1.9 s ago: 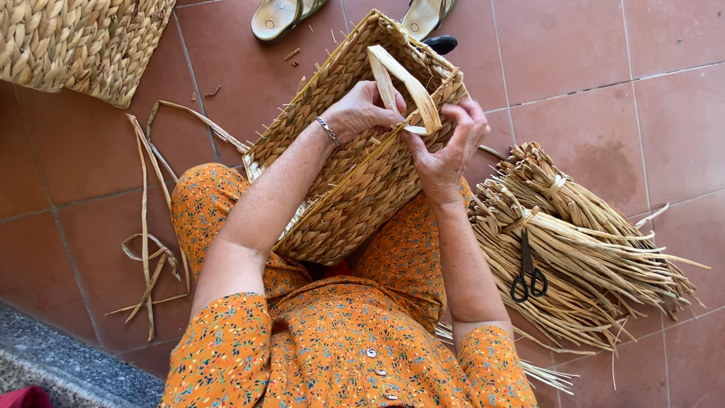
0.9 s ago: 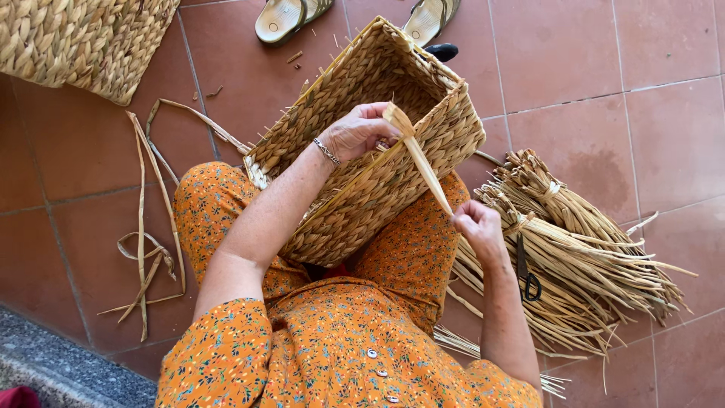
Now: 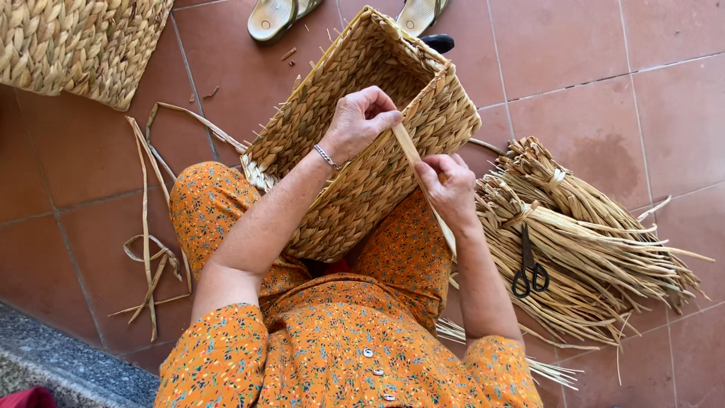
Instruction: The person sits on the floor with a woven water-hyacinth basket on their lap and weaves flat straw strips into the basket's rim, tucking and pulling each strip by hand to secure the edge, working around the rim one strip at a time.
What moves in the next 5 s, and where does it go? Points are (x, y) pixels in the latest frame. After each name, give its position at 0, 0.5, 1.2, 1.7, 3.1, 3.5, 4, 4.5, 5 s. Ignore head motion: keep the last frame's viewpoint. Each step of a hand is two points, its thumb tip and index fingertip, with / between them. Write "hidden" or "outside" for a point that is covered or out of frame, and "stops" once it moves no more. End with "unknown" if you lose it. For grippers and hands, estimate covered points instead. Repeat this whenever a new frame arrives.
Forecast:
flat straw strip: (427, 188) (411, 218) (393, 223) (347, 160) (301, 72) (337, 62) (359, 58) (356, 71) (395, 148)
left hand: (399, 116)/(394, 113) (386, 136)/(388, 120) (389, 157)/(387, 129) (363, 112)/(368, 124) (272, 38)/(276, 49) (368, 118)/(363, 101) (383, 129)/(377, 107) (378, 122)/(383, 114) (383, 132)/(386, 119)
right hand: (419, 169)/(424, 163) (404, 178)/(414, 192) (385, 192)/(392, 201) (391, 123)/(401, 109) (389, 139)/(396, 107) (385, 138)/(393, 99) (381, 139)/(412, 88) (384, 140)/(394, 142) (428, 208)/(430, 208)

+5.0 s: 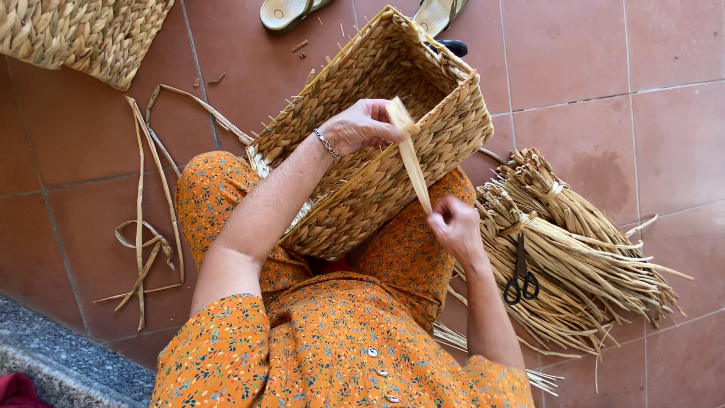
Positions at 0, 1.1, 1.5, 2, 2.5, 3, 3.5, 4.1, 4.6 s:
flat straw strip: (409, 153) (388, 221) (390, 218) (368, 196) (302, 75) (320, 88) (321, 81) (356, 84) (365, 93)
left hand: (401, 136)/(403, 123) (387, 142)/(385, 140) (393, 138)/(391, 134) (397, 134)/(390, 138) (345, 92)/(350, 92) (307, 69)/(275, 25) (293, 59)/(318, 85) (384, 115)/(380, 108) (398, 135)/(392, 123)
right hand: (436, 215)/(438, 215) (385, 185)/(394, 201) (388, 188)/(396, 204) (391, 167)/(390, 167) (397, 135)/(405, 120) (397, 147)/(409, 113) (401, 144)/(409, 115) (398, 144)/(410, 112) (399, 142)/(414, 138)

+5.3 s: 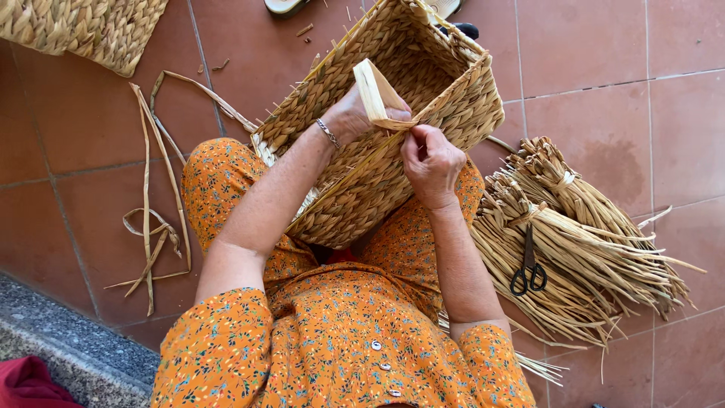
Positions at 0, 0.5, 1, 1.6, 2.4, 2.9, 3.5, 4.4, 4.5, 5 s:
flat straw strip: (369, 83) (408, 131) (424, 201) (415, 210) (390, 207) (311, 71) (341, 79) (356, 91) (359, 84) (379, 76)
left hand: (406, 121)/(405, 110) (402, 139)/(413, 115) (403, 136)/(408, 123) (398, 134)/(396, 129) (398, 157)/(399, 136) (382, 106)/(388, 121) (334, 66)/(304, 19) (388, 120)/(386, 110) (388, 117)/(389, 108) (402, 129)/(407, 114)
right hand: (411, 131)/(414, 130) (440, 204)/(438, 205) (446, 275)/(448, 277) (403, 166)/(409, 180) (381, 190)/(395, 204) (412, 122)/(419, 111) (404, 139)/(426, 89) (404, 139)/(421, 97) (404, 139)/(421, 97) (405, 139)/(440, 92)

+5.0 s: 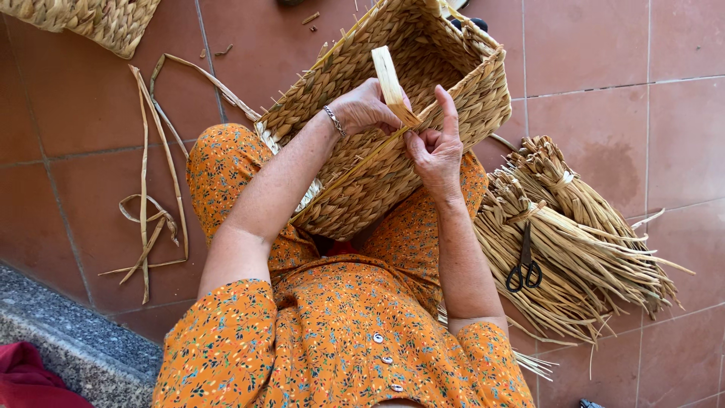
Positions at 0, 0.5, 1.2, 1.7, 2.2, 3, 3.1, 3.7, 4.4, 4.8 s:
flat straw strip: (386, 70) (380, 81) (407, 135) (410, 190) (410, 194) (402, 205) (402, 206) (349, 108) (342, 79) (339, 82)
left hand: (407, 124)/(412, 109) (405, 119)/(403, 110) (395, 135)/(394, 119) (394, 140)/(394, 125) (405, 142)/(397, 132) (399, 128)/(395, 125) (399, 130)/(397, 123) (392, 115)/(393, 120) (342, 66)/(300, 24) (316, 57)/(308, 54)
right hand: (410, 134)/(446, 89) (409, 134)/(416, 129) (430, 203)/(434, 201) (429, 257)/(430, 254) (423, 245)/(424, 223) (397, 189)/(405, 203) (399, 191)/(405, 204) (406, 126)/(414, 102) (395, 139)/(410, 100) (397, 142)/(410, 104)

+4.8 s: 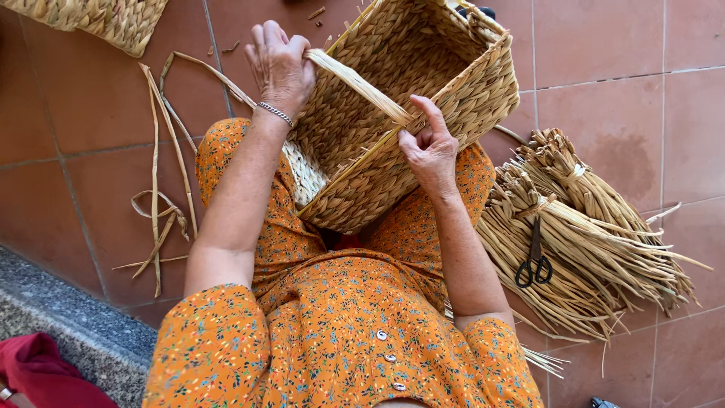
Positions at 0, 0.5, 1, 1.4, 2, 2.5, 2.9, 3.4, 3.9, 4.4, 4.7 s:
flat straw strip: (343, 73) (355, 75) (378, 72) (373, 80) (400, 125) (399, 118) (398, 155) (400, 179) (387, 191) (390, 196) (342, 157)
left hand: (319, 47)/(311, 45) (386, 117)/(388, 106) (400, 122)/(401, 105) (394, 122)/(397, 107) (394, 133)/(398, 118) (393, 133)/(387, 129) (394, 126)/(387, 126) (393, 121)/(394, 110) (395, 120)/(385, 123) (385, 142)/(389, 117) (381, 119)/(380, 118)
right hand: (404, 133)/(417, 93) (402, 133)/(420, 93) (400, 131)/(413, 129) (401, 137)/(407, 136) (417, 177)/(422, 176) (418, 152)/(418, 161) (396, 211)/(406, 223) (399, 242)/(406, 244) (387, 190)/(393, 204) (390, 193)/(392, 206) (397, 141)/(396, 132)

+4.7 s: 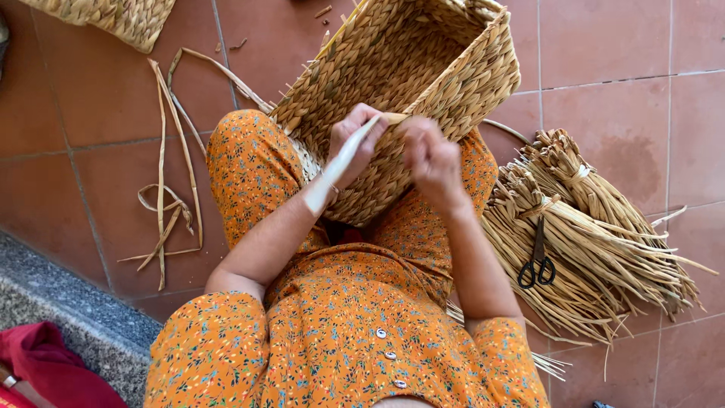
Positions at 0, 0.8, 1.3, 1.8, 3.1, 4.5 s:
flat straw strip: (346, 155) (345, 82) (358, 94) (369, 96) (404, 150) (408, 176)
left hand: (385, 118)/(384, 117) (331, 87)/(331, 59) (354, 93)/(365, 101) (386, 125)/(388, 113) (393, 137)/(389, 125) (406, 112)/(397, 111)
right hand: (401, 139)/(401, 130) (394, 135)/(406, 101) (394, 138)/(408, 96) (397, 139)/(410, 97) (427, 185)/(429, 185) (403, 173)/(407, 189)

